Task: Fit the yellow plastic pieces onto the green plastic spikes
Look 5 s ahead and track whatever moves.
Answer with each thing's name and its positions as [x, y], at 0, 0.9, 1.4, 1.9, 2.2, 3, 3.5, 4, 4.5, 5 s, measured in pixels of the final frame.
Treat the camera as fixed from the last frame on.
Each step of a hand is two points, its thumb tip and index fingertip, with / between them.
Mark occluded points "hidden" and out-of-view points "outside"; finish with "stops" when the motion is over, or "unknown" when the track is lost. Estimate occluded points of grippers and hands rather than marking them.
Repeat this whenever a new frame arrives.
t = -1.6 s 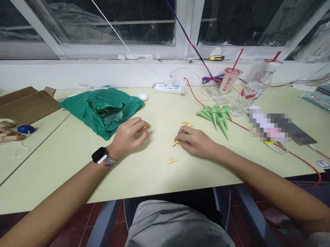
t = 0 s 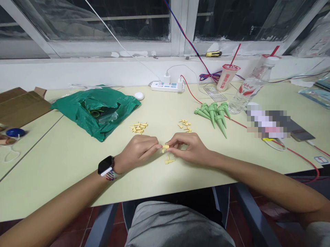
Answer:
yellow plastic valve piece: [165, 148] [166, 143] [143, 123] hidden hidden hidden hidden hidden hidden hidden
yellow plastic valve piece: [170, 161] [170, 161] [170, 161] [170, 161] [170, 161] [167, 142] stops
left hand: [159, 145]/[151, 154] [161, 145]/[160, 146] [139, 123]/[139, 123] [137, 127]/[140, 127] [138, 127]/[141, 127] [163, 149]/[164, 139] [164, 148]/[166, 147] [163, 146]/[167, 145] [161, 145]/[160, 147] [161, 145]/[160, 149]
right hand: [168, 150]/[168, 150] [169, 146]/[170, 146] [191, 122]/[190, 122] [190, 125]/[188, 125] [175, 158]/[171, 153] [167, 146]/[172, 143] [165, 145]/[171, 146] [167, 146]/[170, 147] stops

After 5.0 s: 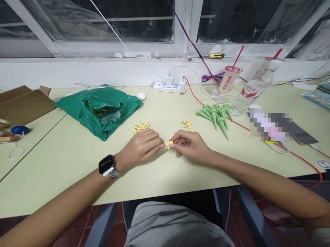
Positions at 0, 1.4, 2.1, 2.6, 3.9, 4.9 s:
yellow plastic valve piece: [169, 144] [145, 128] hidden hidden hidden hidden
green plastic spike: hidden hidden [203, 114] [203, 114] [200, 115] [179, 128]
left hand: [163, 145]/[162, 149] [142, 128]/[142, 129] [155, 134]/[161, 130] [155, 131]/[160, 127] [142, 122]/[145, 120] [145, 125]/[148, 123]
right hand: [169, 147]/[172, 145] [191, 127]/[190, 126] [180, 129]/[173, 128] [178, 129]/[174, 125] [199, 116]/[197, 109] [180, 133]/[175, 123]

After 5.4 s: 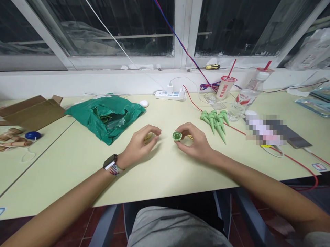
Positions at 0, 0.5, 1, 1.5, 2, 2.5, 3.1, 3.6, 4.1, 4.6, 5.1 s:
green plastic spike: [178, 137] [170, 127] [143, 119] [142, 119] [145, 121] [155, 125] [157, 126] [155, 124] [157, 124] [160, 123] [158, 121]
yellow plastic valve piece: hidden hidden hidden hidden [151, 146] [157, 123] [159, 121] [158, 120] [158, 118] [161, 117] [162, 117]
left hand: [158, 137]/[160, 135] [173, 131]/[171, 126] [142, 111]/[144, 112] [140, 111]/[144, 112] [142, 113]/[144, 113] [150, 119]/[153, 116] [154, 121]/[155, 117] [154, 122]/[153, 117] [155, 121]/[154, 117] [158, 121]/[154, 120] [161, 121]/[153, 116]
right hand: [178, 141]/[177, 135] [170, 137]/[178, 129] [153, 146]/[146, 143] [152, 149]/[144, 149] [155, 145]/[151, 149] [162, 124]/[159, 124] [162, 120]/[159, 119] [161, 119]/[157, 116] [160, 119]/[159, 119] [162, 117]/[162, 117] [161, 116]/[164, 115]

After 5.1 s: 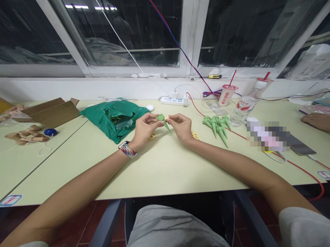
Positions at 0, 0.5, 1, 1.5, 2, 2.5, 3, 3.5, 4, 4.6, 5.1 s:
green plastic spike: [163, 121] [158, 122] [161, 125] [160, 125] [162, 128] [166, 131] [168, 132] [168, 134] [168, 134] [167, 134] [168, 137]
yellow plastic valve piece: [167, 119] [163, 120] [165, 123] [164, 124] [166, 126] [170, 129] [173, 132] [173, 133] [173, 134] [172, 133] [173, 136]
small yellow plastic screw: hidden hidden hidden [187, 128] [187, 128] [177, 130] [176, 133] [175, 133] [176, 134] [176, 133] [176, 136]
left hand: [166, 122]/[159, 118] [158, 119]/[158, 115] [162, 123]/[160, 117] [162, 120]/[160, 117] [167, 128]/[163, 122] [172, 131]/[168, 126] [175, 134]/[170, 127] [175, 135]/[171, 130] [175, 135]/[171, 131] [173, 134]/[171, 132] [175, 138]/[171, 134]
right hand: [166, 118]/[168, 118] [163, 121]/[165, 119] [163, 123]/[166, 124] [188, 126]/[187, 128] [187, 129]/[186, 130] [178, 131]/[176, 131] [176, 135]/[174, 134] [176, 134]/[178, 139] [177, 135]/[179, 139] [178, 132]/[179, 138] [175, 138]/[178, 142]

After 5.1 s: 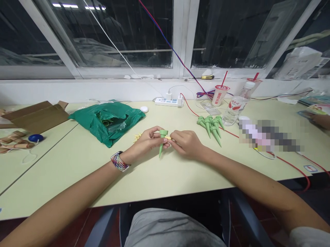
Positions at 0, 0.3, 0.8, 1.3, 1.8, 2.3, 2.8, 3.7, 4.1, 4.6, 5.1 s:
green plastic spike: [162, 139] [163, 137] [163, 137] [162, 138] [163, 137] [161, 138] [158, 138] [158, 122] [157, 122] stops
yellow plastic valve piece: [168, 137] [168, 136] [168, 135] [168, 136] [168, 136] [168, 136] [167, 134] [171, 120] stops
left hand: [169, 140]/[165, 136] [170, 138]/[166, 135] [169, 139]/[165, 134] [170, 140]/[164, 135] [170, 140]/[163, 136] [169, 140]/[165, 136] [169, 138]/[165, 135] [161, 140]/[163, 135] [162, 139]/[166, 132] [173, 141]/[171, 128] [173, 141]/[171, 128]
right hand: [169, 140]/[173, 143] [167, 139]/[172, 144] [169, 138]/[171, 146] [170, 138]/[173, 146] [169, 136]/[173, 145] [170, 139]/[172, 141] [170, 135]/[171, 139] [172, 120]/[173, 121] [172, 121]/[172, 119] [171, 122]/[171, 122] [172, 123]/[172, 123]

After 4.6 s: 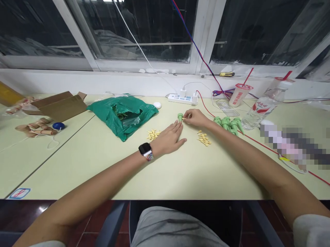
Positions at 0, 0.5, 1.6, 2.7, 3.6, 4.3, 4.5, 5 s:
green plastic spike: hidden hidden hidden [205, 114] [163, 119] [151, 114] [152, 115] [160, 117]
yellow plastic valve piece: hidden hidden hidden hidden hidden [163, 136] [163, 137] [173, 137]
left hand: [186, 140]/[184, 126] [186, 140]/[184, 126] [168, 122]/[168, 116] [167, 123]/[169, 122] [163, 113]/[163, 110] [152, 108]/[150, 110] [153, 109]/[151, 111] [161, 116]/[161, 108]
right hand: [184, 120]/[184, 120] [185, 120]/[184, 120] [214, 121]/[212, 119] [202, 119]/[201, 118] [159, 108]/[163, 104] [168, 138]/[164, 136] [166, 140]/[164, 138] [173, 139]/[171, 140]

